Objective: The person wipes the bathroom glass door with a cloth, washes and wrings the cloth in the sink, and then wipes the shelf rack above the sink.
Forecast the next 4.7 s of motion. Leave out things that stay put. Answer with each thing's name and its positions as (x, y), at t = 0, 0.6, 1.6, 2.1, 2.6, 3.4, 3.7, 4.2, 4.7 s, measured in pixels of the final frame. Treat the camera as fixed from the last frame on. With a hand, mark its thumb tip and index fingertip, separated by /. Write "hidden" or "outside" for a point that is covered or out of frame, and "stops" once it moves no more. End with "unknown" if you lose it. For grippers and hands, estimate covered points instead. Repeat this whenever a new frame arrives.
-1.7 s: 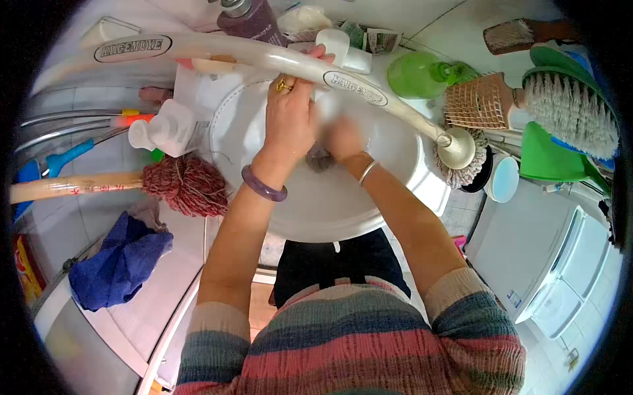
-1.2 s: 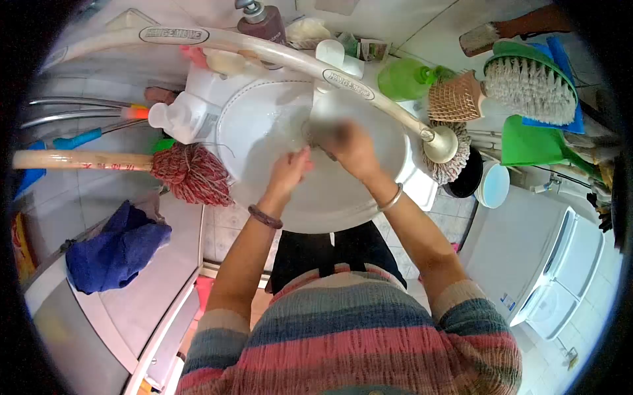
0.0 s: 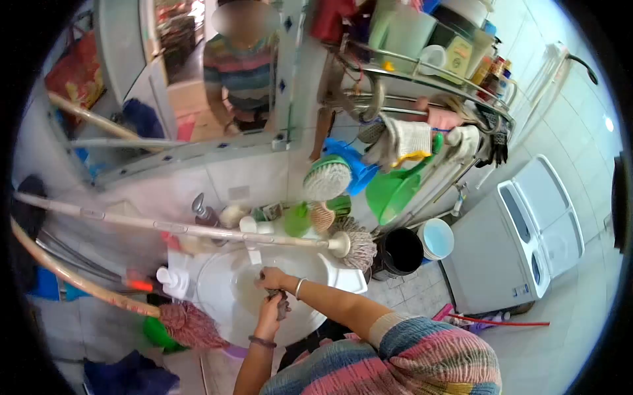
grey cleaning cloth: (278, 299) (268, 294) (267, 293) (266, 295) hidden hidden (294, 306) (261, 282) (256, 275)
left hand: (279, 293)/(284, 294) (262, 291)/(277, 288) (251, 285)/(254, 282) (292, 308)/(291, 308) (301, 306)/(298, 304) (309, 308)/(310, 305) (297, 316)/(304, 308) (233, 279)/(237, 274) (200, 268)/(198, 262)
right hand: (257, 280)/(263, 277) (262, 271)/(254, 268) (276, 268)/(269, 278) (243, 283)/(236, 294) (247, 294)/(252, 296) (261, 307)/(265, 298) (259, 287)/(262, 289) (289, 278)/(281, 268) (327, 271)/(313, 271)

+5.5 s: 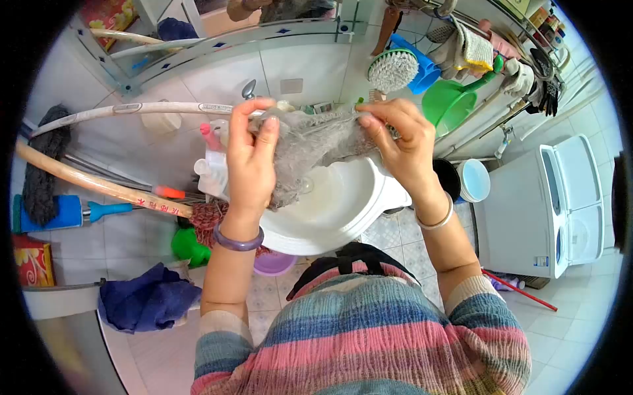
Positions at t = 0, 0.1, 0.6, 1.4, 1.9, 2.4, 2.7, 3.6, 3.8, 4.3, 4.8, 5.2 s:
grey cleaning cloth: (309, 146) (332, 141) (345, 149) (485, 142) (556, 117) (554, 99) (554, 100) (552, 98) (547, 101) (527, 74) (524, 72) (513, 73)
left hand: (276, 117)/(268, 102) (318, 134)/(314, 109) (312, 127)/(328, 133) (452, 175)/(440, 119) (557, 130)/(551, 106) (559, 108)/(551, 90) (558, 108)/(551, 90) (552, 110)/(545, 92) (540, 108)/(535, 95) (528, 86)/(516, 69) (526, 84)/(517, 69) (512, 77)/(501, 60)
right hand: (362, 122)/(365, 112) (374, 111)/(375, 101) (392, 85)/(375, 86) (526, 135)/(508, 91) (565, 98)/(571, 93) (558, 78)/(563, 81) (558, 77)/(561, 79) (559, 83)/(559, 73) (558, 85)/(559, 76) (534, 50)/(538, 42) (527, 44)/(534, 39) (511, 32)/(518, 21)

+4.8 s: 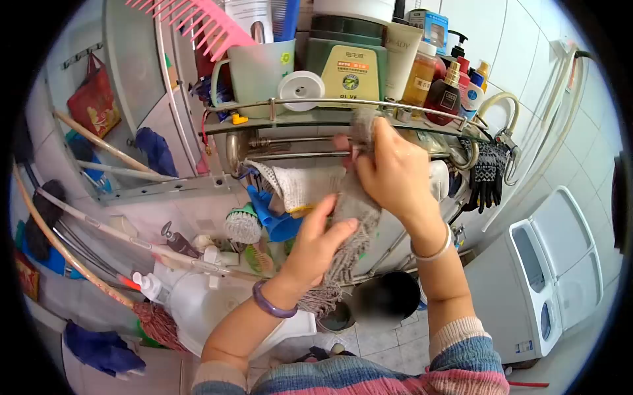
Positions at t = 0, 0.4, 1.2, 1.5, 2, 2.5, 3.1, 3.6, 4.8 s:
grey cleaning cloth: (356, 202) (322, 217) (309, 214) (317, 217) (335, 220) (296, 218) (297, 220) (298, 215) (257, 189)
left hand: (354, 221)/(356, 199) (323, 223)/(324, 198) (309, 223)/(310, 197) (316, 225)/(318, 200) (319, 235)/(324, 207) (291, 230)/(299, 205) (286, 235)/(293, 208) (280, 224)/(288, 197) (229, 138)/(215, 119)
right hand: (367, 151)/(376, 137) (321, 154)/(321, 131) (304, 150)/(301, 130) (314, 149)/(313, 127) (362, 172)/(357, 142) (296, 153)/(293, 121) (295, 139)/(303, 128) (312, 144)/(308, 119) (268, 157)/(257, 123)

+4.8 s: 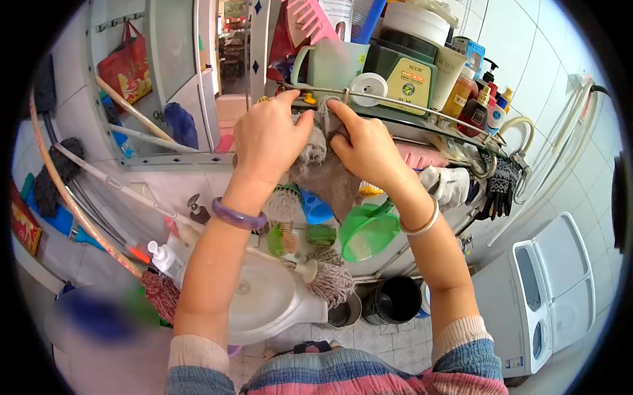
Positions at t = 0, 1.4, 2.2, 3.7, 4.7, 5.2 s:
grey cleaning cloth: (324, 163) (288, 172) (277, 174) (284, 179) (334, 186) (334, 186)
small yellow toy duck: (310, 99) (258, 147) (255, 152) (262, 163) (309, 171) (309, 171)
left hand: (308, 113)/(294, 95) (258, 149)/(252, 152) (252, 156)/(246, 158) (264, 167)/(257, 167) (309, 175)/(303, 171) (313, 176)/(303, 175)
right hand: (339, 136)/(333, 106) (302, 132)/(296, 100) (294, 127)/(285, 96) (293, 123)/(305, 111) (359, 144)/(343, 105) (353, 148)/(340, 112)

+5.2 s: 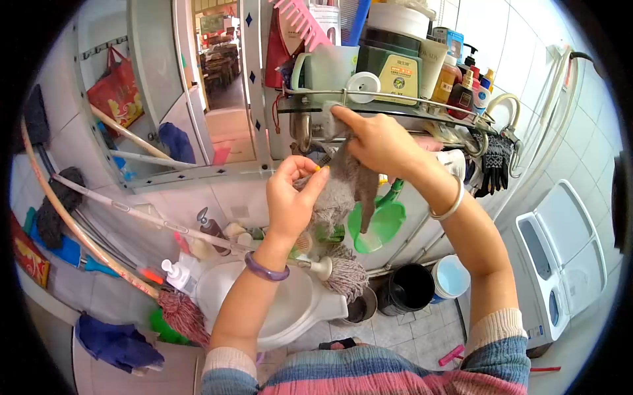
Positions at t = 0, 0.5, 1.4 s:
grey cleaning cloth: (344, 178) (318, 178) (371, 178)
small yellow toy duck: (319, 168) (298, 173) (345, 171)
left hand: (325, 171)/(315, 172) (304, 175)/(296, 174) (350, 175)/(341, 174)
right hand: (357, 142)/(340, 110) (322, 131)/(321, 112) (383, 142)/(367, 108)

